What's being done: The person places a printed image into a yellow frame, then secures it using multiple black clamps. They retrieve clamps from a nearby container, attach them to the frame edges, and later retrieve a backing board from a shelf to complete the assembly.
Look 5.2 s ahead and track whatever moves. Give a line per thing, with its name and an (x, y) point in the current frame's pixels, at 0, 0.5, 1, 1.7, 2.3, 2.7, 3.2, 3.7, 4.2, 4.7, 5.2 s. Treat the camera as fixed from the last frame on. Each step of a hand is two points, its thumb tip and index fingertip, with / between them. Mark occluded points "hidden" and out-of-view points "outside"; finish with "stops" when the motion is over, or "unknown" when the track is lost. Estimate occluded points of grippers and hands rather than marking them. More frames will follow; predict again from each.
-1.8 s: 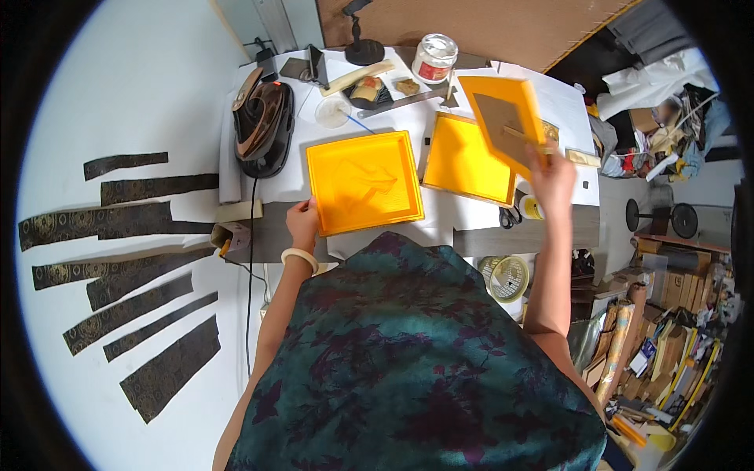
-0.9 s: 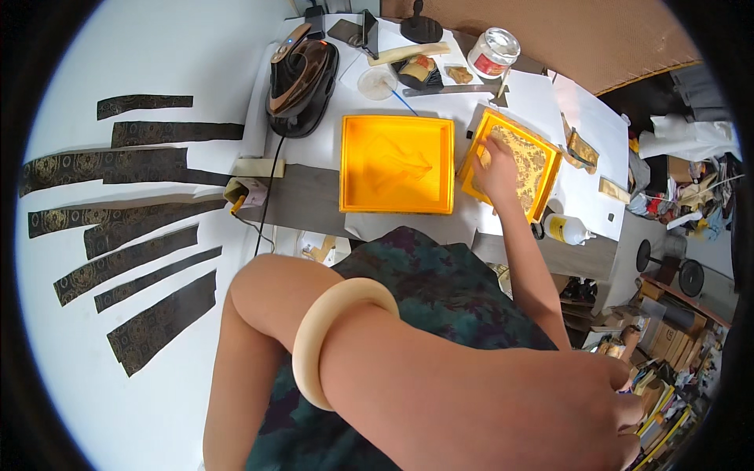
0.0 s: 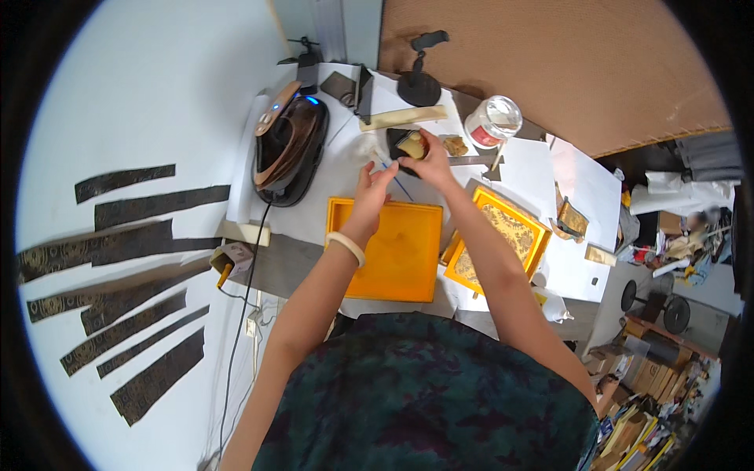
black and tan figurine body: (409, 146) (376, 193) (361, 229) (374, 279) (381, 283) (377, 276) (378, 278) (377, 276) (377, 275) (368, 266) (367, 257)
brown stone figurine head: (455, 145) (451, 145) (433, 159) (429, 262) (433, 260) (436, 250) (421, 249) (418, 244) (418, 248) (404, 246) (401, 246)
left hand: (390, 168)/(376, 164) (365, 195)/(369, 184) (350, 229)/(360, 217) (366, 263)/(380, 250) (359, 263)/(379, 248) (358, 260)/(374, 243) (372, 264)/(378, 243) (369, 259)/(379, 245) (369, 258)/(379, 244) (362, 248)/(371, 241) (368, 242)/(356, 228)
right hand: (401, 160)/(422, 130) (444, 148)/(460, 129) (423, 174)/(430, 147) (418, 279)/(427, 233) (421, 276)/(436, 230) (416, 261)/(440, 236) (419, 245)/(428, 234) (414, 243)/(425, 235) (415, 246)/(422, 241) (400, 256)/(409, 236) (395, 262)/(404, 242)

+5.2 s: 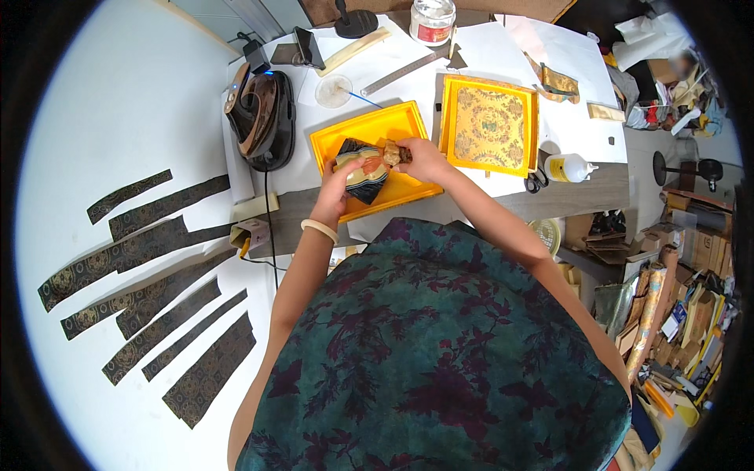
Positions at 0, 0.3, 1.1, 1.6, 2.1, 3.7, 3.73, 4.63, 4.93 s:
black and tan figurine body: (362, 170) (365, 165) (367, 164) (369, 163) (369, 165) (365, 153) (364, 153) (368, 178) (368, 178)
left hand: (359, 159)/(349, 156) (364, 154)/(346, 153) (366, 152)/(352, 154) (363, 152)/(355, 157) (363, 159)/(350, 170) (394, 168)/(398, 148) (394, 168)/(398, 148) (338, 138)/(329, 136) (327, 172)/(318, 180)
right hand: (395, 169)/(397, 150) (396, 165)/(401, 151) (399, 165)/(397, 148) (402, 163)/(399, 146) (402, 165)/(398, 146) (411, 157)/(405, 150) (411, 158)/(405, 151) (413, 177)/(414, 185) (409, 143)/(423, 145)

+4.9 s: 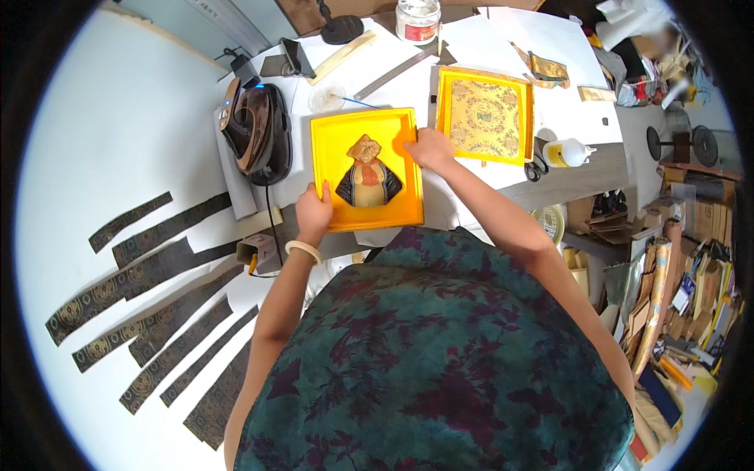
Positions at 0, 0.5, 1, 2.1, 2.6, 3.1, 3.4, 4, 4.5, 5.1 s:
yellow-lined box: (366, 168) (373, 170) (379, 180) stops
yellow patterned board with ribbon tab: (484, 115) (484, 115) (486, 116) (374, 129) (393, 136) (396, 132) (406, 143) (376, 172) stops
left hand: (328, 181)/(320, 189) (343, 189)/(324, 185) (368, 192)/(361, 178) (365, 165)/(357, 141) (375, 174)/(369, 150) (379, 170)/(370, 147) (392, 178)/(386, 156) (349, 218)/(331, 213) (391, 262)/(388, 262) (388, 218)/(389, 220)
right hand: (407, 144)/(421, 145) (380, 178)/(373, 146) (488, 145)/(499, 133) (438, 173)/(447, 142) (478, 141)/(465, 131) (441, 178)/(435, 174) (449, 178)/(447, 171) (440, 164)/(445, 168) (464, 238)/(468, 238) (452, 208)/(447, 209)

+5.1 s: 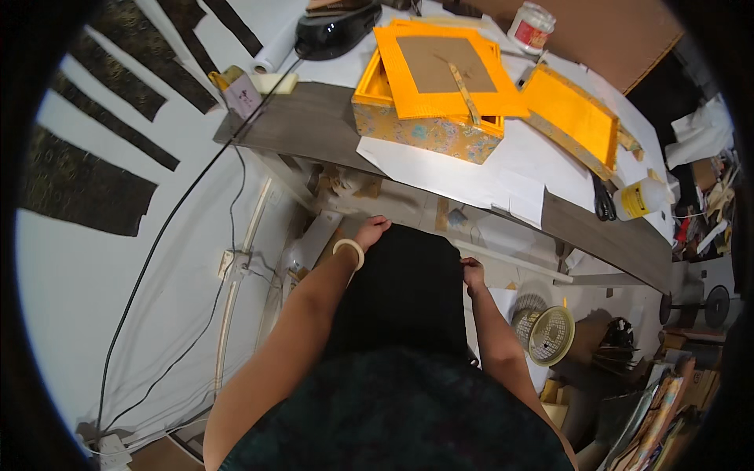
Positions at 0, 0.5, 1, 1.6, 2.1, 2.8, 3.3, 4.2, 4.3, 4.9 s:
yellow patterned board with ribbon tab: (448, 68) (448, 68) (448, 68) (454, 77) (562, 126) (545, 106) (545, 106) hidden hidden hidden
green plastic wastebasket: (549, 334) (549, 334) (549, 334) (549, 334) (549, 334) (548, 335) (541, 339) (562, 361) stops
left hand: (392, 222)/(391, 227) (344, 310)/(341, 318) (319, 291)/(319, 294) (348, 99)/(342, 96) (430, 141)/(431, 127) (604, 315)/(607, 317) (596, 326)/(594, 327) (610, 335)/(608, 336) (614, 333)/(612, 335) (623, 330)/(620, 332)
right hand: (465, 261)/(459, 261) (485, 344)/(478, 357) (502, 286)/(504, 284) (526, 98)/(521, 103) (597, 162)/(592, 172) (581, 327)/(580, 328) (584, 326)/(581, 330) (605, 326)/(600, 339) (605, 326)/(599, 337) (602, 331)/(603, 336)

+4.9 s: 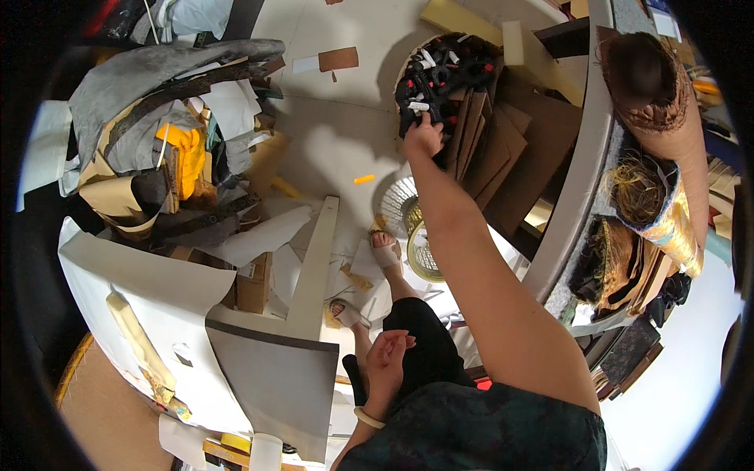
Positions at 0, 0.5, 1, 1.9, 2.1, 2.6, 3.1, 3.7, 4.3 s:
bunch of black spring clamps: (421, 114) (421, 168) (394, 312) (374, 277) (394, 292) (386, 281) (387, 288) (408, 285) (452, 287)
left hand: (403, 338)/(406, 332) (386, 302)/(382, 297) (393, 283)/(389, 275) (361, 276)/(375, 270) (386, 289)/(397, 289) (386, 280)/(397, 277) (392, 287)/(401, 288) (414, 292)/(420, 294) (468, 304)/(470, 301)
right hand: (416, 125)/(425, 117) (399, 175)/(414, 178) (419, 150)/(442, 143) (389, 157)/(402, 162) (429, 72)/(437, 52) (435, 63)/(442, 56) (461, 54)/(466, 39) (462, 66)/(475, 56) (430, 13)/(458, 13)

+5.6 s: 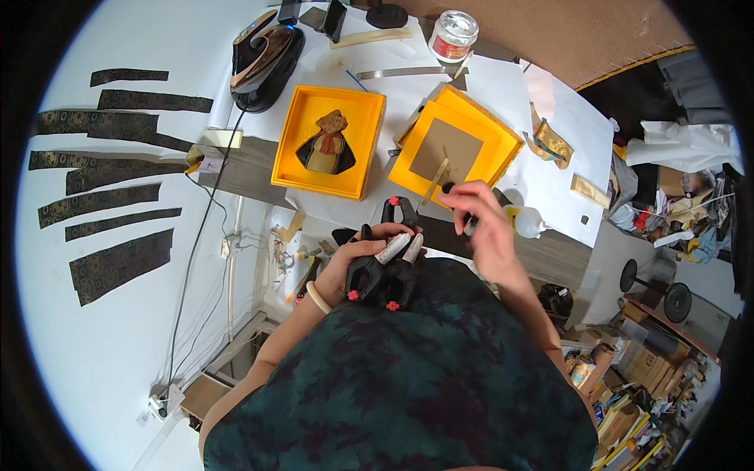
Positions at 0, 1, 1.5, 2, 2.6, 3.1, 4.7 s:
bunch of black spring clamps: (377, 261) (246, 176) (240, 169) (255, 159) (266, 155) (279, 179) (279, 174)
black spring clamp: (469, 214) (330, 105) (326, 77) stops
black spring clamp: (401, 278) (256, 185) (247, 177) (264, 167) (298, 167) (303, 180) (362, 82)
left hand: (386, 242)/(413, 227) (246, 158)/(281, 155) (237, 153)/(269, 147) (252, 143)/(276, 135) (260, 146)/(293, 134) (270, 180)/(297, 173) (273, 172)/(299, 157)
right hand: (454, 242)/(440, 204) (328, 124)/(338, 85) (324, 86)/(331, 66) (307, 98)/(318, 87) (296, 167)/(306, 165) (299, 178)/(308, 140) (359, 92)/(375, 77)

